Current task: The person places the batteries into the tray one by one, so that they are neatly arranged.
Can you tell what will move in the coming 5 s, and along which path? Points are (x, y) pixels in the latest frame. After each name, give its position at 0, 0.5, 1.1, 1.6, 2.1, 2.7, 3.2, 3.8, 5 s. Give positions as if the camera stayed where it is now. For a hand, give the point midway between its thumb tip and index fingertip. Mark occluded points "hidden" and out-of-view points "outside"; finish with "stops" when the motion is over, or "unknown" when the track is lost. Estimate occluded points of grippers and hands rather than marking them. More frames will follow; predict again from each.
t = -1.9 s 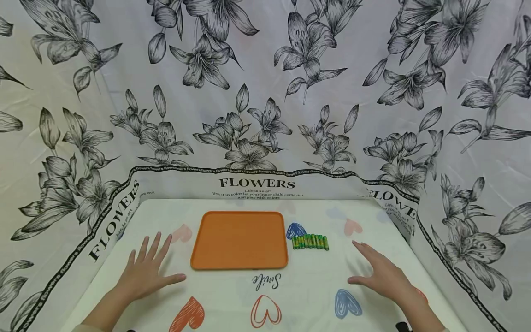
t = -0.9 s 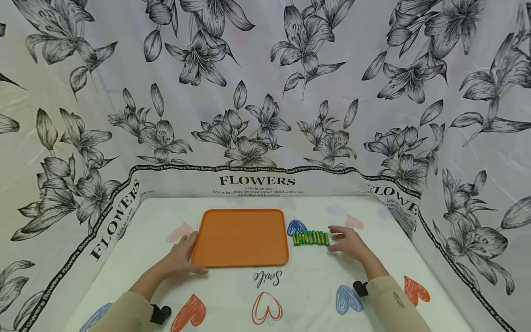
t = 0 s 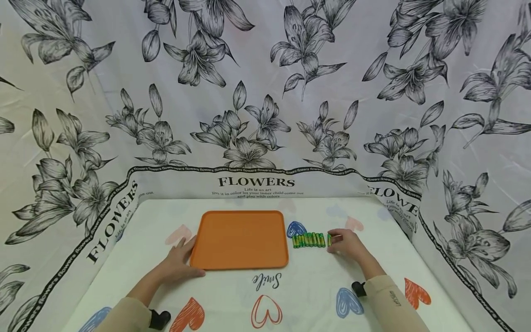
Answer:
green battery: (329, 240) (326, 234) (308, 231) (296, 229) (284, 228) (267, 228) (251, 229) (233, 239) (223, 245)
right hand: (322, 243) (320, 237) (302, 234) (290, 232) (276, 230) (259, 230) (243, 231) (224, 242) (221, 241)

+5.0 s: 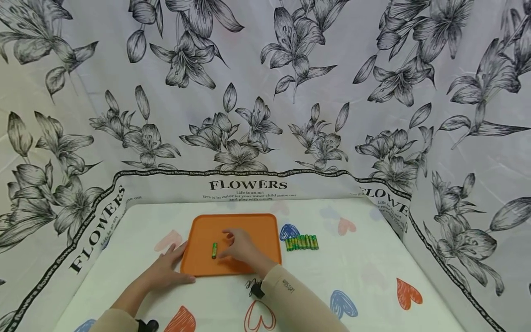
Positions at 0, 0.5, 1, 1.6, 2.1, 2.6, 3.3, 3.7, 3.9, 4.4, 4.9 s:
right hand: (212, 246) (226, 242) (234, 236) (255, 233) (273, 226) (295, 227) (311, 241) (309, 245) (309, 246) (312, 242) (306, 236)

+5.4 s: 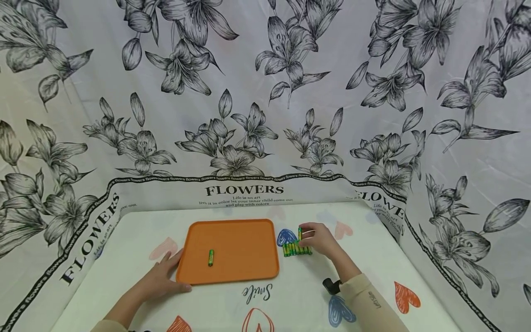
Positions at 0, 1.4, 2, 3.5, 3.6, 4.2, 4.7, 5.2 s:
green battery: (300, 234) (267, 238) (255, 241) (223, 248) (221, 250) (217, 255) stops
right hand: (293, 237) (260, 241) (247, 245) (215, 253) (213, 254) (207, 260) (207, 259) (210, 254)

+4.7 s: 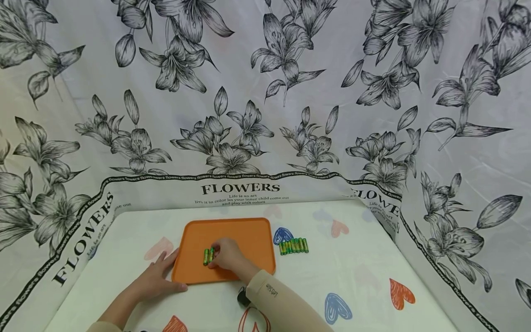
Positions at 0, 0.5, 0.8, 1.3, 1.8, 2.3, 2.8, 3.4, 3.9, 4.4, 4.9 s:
right hand: (202, 259) (206, 253) (212, 247) (229, 247) (250, 246) (274, 250) (286, 247) (298, 249) (299, 250) (302, 246) (295, 242)

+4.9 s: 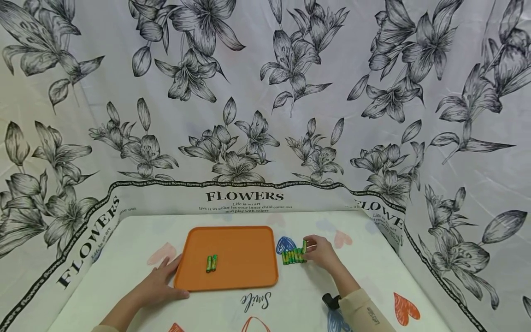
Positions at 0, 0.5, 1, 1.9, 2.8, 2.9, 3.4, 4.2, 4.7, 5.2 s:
green battery: (304, 247) (292, 244) (277, 242) (255, 245) (233, 251) (229, 253) (220, 259) (218, 263) stops
right hand: (298, 251) (284, 247) (270, 246) (248, 248) (225, 255) (221, 256) (211, 263) (209, 266) (214, 260) (223, 254)

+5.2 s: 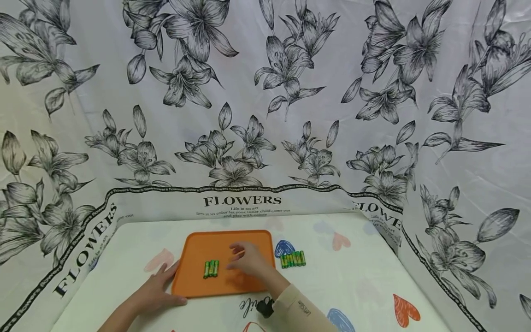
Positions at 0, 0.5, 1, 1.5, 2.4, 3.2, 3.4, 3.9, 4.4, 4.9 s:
green battery: (303, 258) (303, 258) (303, 258) (303, 258) (303, 258) (302, 258) (303, 258) (305, 253) (294, 244) (278, 244)
right hand: (221, 259) (240, 257) (253, 259) (267, 259) (295, 258) (297, 262) (299, 262) (299, 256) (288, 248) (271, 248)

